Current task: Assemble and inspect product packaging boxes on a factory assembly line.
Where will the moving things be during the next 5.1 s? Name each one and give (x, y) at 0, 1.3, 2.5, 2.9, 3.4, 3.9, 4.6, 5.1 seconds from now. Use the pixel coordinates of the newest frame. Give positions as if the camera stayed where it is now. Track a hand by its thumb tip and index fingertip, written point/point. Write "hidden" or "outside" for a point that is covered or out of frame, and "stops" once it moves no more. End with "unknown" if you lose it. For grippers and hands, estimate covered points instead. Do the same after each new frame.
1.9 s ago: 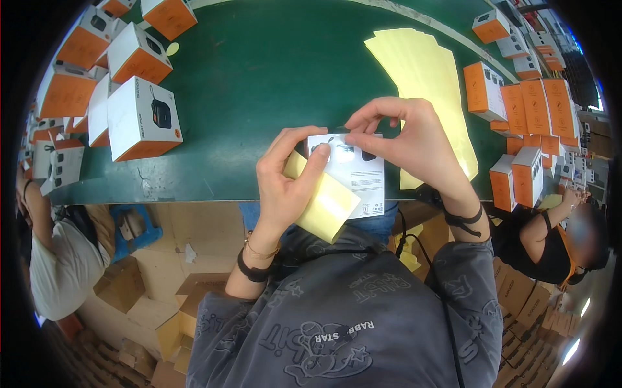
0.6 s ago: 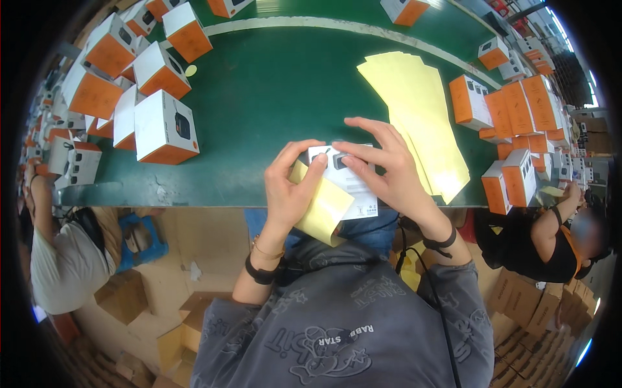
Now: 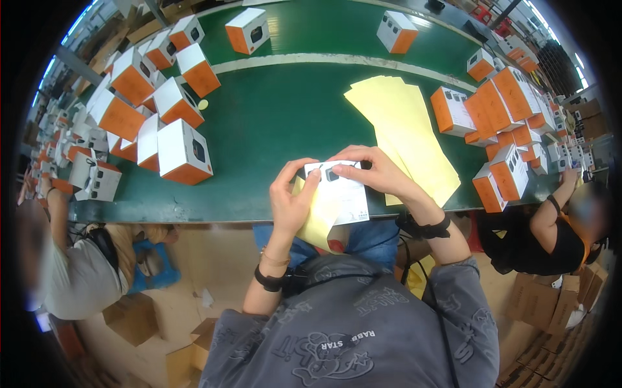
yellow sticker backing sheet: (316, 218) (327, 201) (327, 228) (328, 228) (327, 228) (327, 240) (322, 219) (313, 203)
white and orange product box: (338, 192) (448, 43) stops
left hand: (316, 174)/(315, 166) (305, 156)/(297, 150) (332, 217)/(325, 161) (336, 218)/(332, 165) (333, 216)/(328, 164) (333, 219)/(327, 165) (321, 198)/(311, 154) (295, 180)/(274, 152)
right hand: (337, 175)/(329, 166) (333, 198)/(327, 149) (355, 223)/(357, 215) (358, 224)/(362, 218) (358, 225)/(361, 218) (355, 229)/(353, 219) (358, 221)/(362, 214) (389, 30)/(431, 14)

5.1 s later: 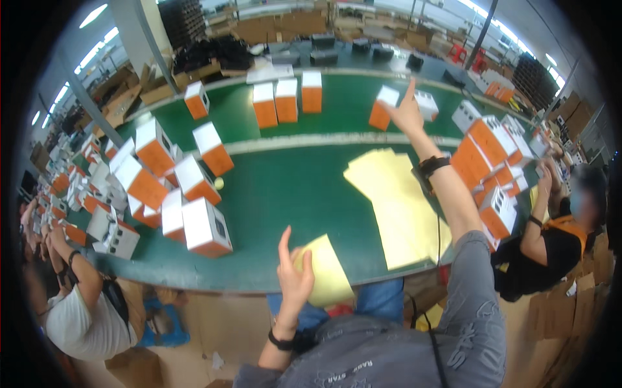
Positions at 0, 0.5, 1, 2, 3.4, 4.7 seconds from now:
yellow sticker backing sheet: (325, 272) (326, 285) (301, 289) (323, 294) stops
white and orange product box: (384, 107) (362, 126) (330, 251) (345, 266) stops
left hand: (308, 252)/(288, 228) (300, 261)/(308, 261) (295, 245)/(291, 243) (326, 249)/(327, 244) stops
right hand: (379, 102)/(414, 78) (380, 117)/(396, 101) (381, 212)/(383, 193) (349, 234)/(348, 206) (344, 227)/(342, 201) (345, 238)/(338, 212)

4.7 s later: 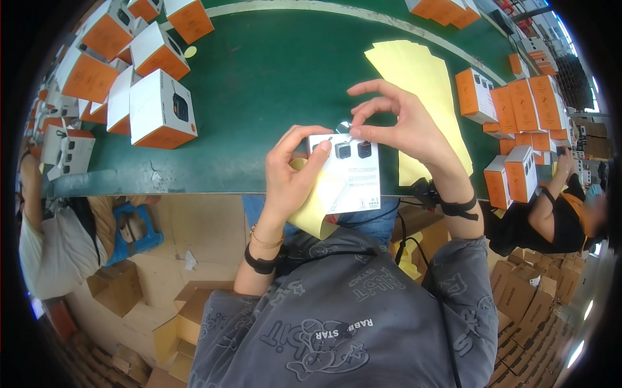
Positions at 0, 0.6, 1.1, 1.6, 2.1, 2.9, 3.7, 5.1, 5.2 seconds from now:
yellow sticker backing sheet: (311, 207) (316, 203) (317, 202) (315, 202) (314, 204) (310, 205) (309, 208) (329, 171) (327, 173)
white and orange product box: (347, 173) (348, 173) (348, 173) (350, 173) (350, 175) (349, 177) (334, 161) outside outside
left hand: (325, 144)/(327, 135) (325, 144)/(327, 134) (326, 146)/(328, 136) (326, 147)/(327, 136) (324, 145)/(325, 135) (323, 141)/(323, 132) (306, 153)/(313, 141) (328, 168)/(330, 147) (331, 171)/(331, 150)
right hand: (355, 134)/(351, 96) (363, 131)/(359, 91) (366, 152)/(359, 138) (355, 149)/(348, 135) (354, 141)/(343, 133) (364, 172)/(368, 147) (352, 175)/(366, 102) (371, 170)/(380, 123) (368, 171)/(377, 125)

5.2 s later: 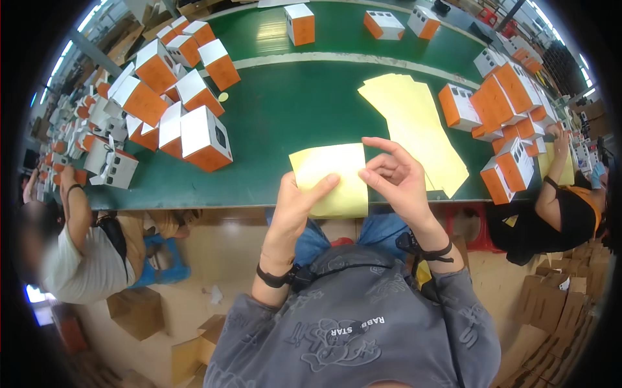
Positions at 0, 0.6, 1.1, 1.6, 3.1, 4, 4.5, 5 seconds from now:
yellow sticker backing sheet: (332, 179) (334, 194) (336, 201) (332, 191) (309, 207) (324, 212) stops
white and orange product box: (299, 23) (299, 23) (299, 23) (299, 23) (299, 23) (347, 144) (349, 147) (351, 151)
left hand: (335, 177)/(335, 164) (337, 180)/(340, 168) (343, 186)/(346, 177) (333, 173)/(338, 167) (310, 152)/(303, 161) (342, 166)/(338, 154) stops
right hand: (363, 173)/(365, 138) (356, 184)/(353, 167) (361, 195)/(363, 190) (363, 194)/(364, 187) (377, 119)/(378, 92) (364, 147)/(362, 140) (362, 152)/(356, 139) (363, 152)/(356, 135)

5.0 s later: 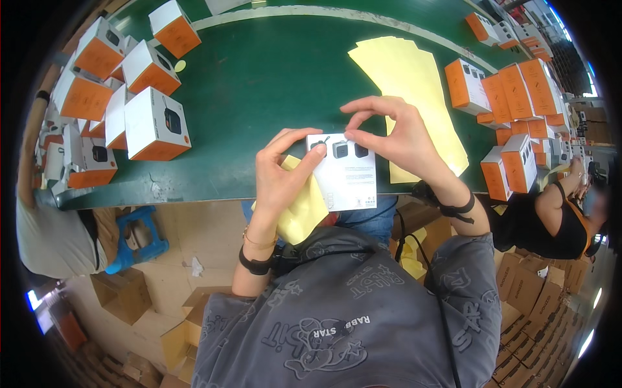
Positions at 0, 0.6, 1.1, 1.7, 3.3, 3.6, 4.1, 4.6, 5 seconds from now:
yellow sticker backing sheet: (302, 209) (301, 207) (302, 209) (304, 229) (315, 171) (322, 168) (317, 182) stops
white and orange product box: (343, 172) (344, 169) (346, 177) (350, 182) (443, 17) stops
left hand: (322, 149)/(321, 136) (321, 145)/(319, 132) (323, 149)/(320, 135) (311, 151)/(304, 141) (293, 141)/(304, 131) (307, 138)/(319, 136) (317, 149)/(328, 150) (312, 151)/(322, 147) (314, 152)/(310, 140)
right hand: (352, 135)/(345, 113) (354, 127)/(350, 96) (349, 142)/(341, 133) (355, 177)/(358, 159) (340, 159)/(348, 97) (338, 168)/(338, 152) (338, 175)/(339, 170) (335, 176)/(339, 171) (333, 175)/(338, 164)

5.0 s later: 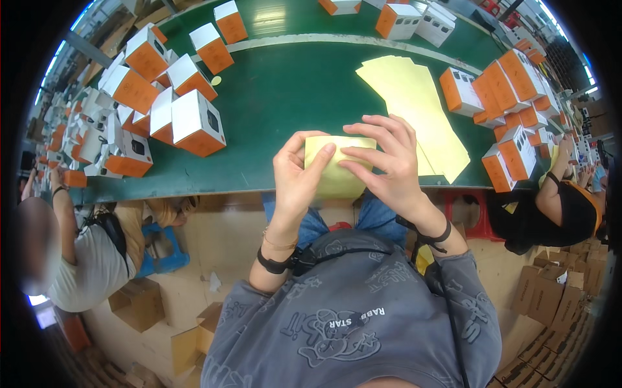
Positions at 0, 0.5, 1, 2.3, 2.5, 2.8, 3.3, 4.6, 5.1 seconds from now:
yellow sticker backing sheet: (337, 167) (335, 166) (339, 169) (344, 173) (344, 174) (337, 176) (332, 176) (326, 175) (323, 171)
left hand: (331, 144)/(328, 136) (329, 142)/(318, 126) (336, 148)/(321, 124) (335, 143)/(319, 121) (337, 152)/(319, 123) (337, 154)/(319, 126) (335, 158)/(314, 127) (316, 142)/(299, 123) (308, 140)/(290, 120)
right hand: (347, 163)/(350, 152) (348, 164)/(347, 153) (347, 169)/(346, 161) (348, 170)/(347, 137) (352, 164)/(351, 133) (355, 172)/(354, 162) (351, 177)/(354, 172) (360, 166)/(364, 159) (379, 15)/outside

